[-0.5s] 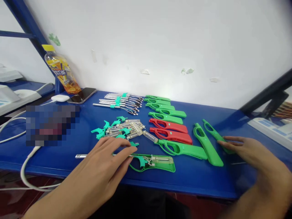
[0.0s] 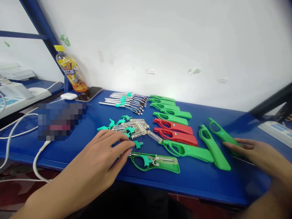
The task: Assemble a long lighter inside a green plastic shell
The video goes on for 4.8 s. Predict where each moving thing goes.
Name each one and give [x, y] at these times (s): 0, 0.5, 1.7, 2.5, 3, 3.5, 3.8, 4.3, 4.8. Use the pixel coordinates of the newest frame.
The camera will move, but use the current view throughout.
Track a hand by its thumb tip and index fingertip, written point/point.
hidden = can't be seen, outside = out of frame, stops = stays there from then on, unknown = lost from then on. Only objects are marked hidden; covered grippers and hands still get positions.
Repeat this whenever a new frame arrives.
green plastic shell cover half: hidden [205, 130] hidden hidden [158, 166] [158, 162] [156, 162] [155, 164] [152, 166]
green lighter body with long metal tube: [148, 161] [148, 161] [148, 161] [148, 161] [148, 161] [146, 164] [146, 164] [146, 166] [143, 167]
left hand: [128, 151]/[137, 147] [127, 146]/[143, 124] outside unknown

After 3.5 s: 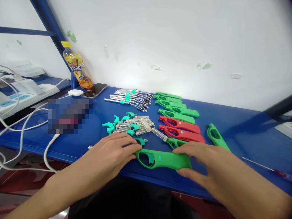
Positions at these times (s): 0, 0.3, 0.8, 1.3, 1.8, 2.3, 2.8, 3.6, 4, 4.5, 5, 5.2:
green plastic shell cover half: [162, 160] [160, 160] [159, 161] [156, 164] [155, 164] [155, 163] [156, 163] [155, 163] [156, 164] [156, 160] [174, 149] [170, 146]
green lighter body with long metal tube: [151, 161] [150, 161] [150, 163] [147, 164] [146, 164] [146, 164] [146, 164] [146, 164] [146, 164] [147, 161] [162, 148] [158, 146]
left hand: [136, 155]/[145, 151] [132, 153]/[142, 149] [131, 155]/[143, 153] [124, 153]/[139, 156] [122, 154]/[139, 154] [123, 153]/[140, 154] [117, 155]/[140, 153] [120, 155]/[139, 154] [120, 155]/[139, 153] [117, 154]/[139, 151] [117, 140]/[128, 133] [121, 138]/[130, 130]
right hand: [181, 164]/[172, 151] [179, 166]/[169, 154] [180, 167]/[169, 154] [180, 169]/[168, 158] [179, 171]/[167, 159] [177, 169]/[165, 161] [177, 170]/[169, 167] [176, 172]/[166, 162] [167, 169]/[163, 162] [153, 168]/[149, 157] [169, 155]/[163, 135] [165, 155]/[158, 135]

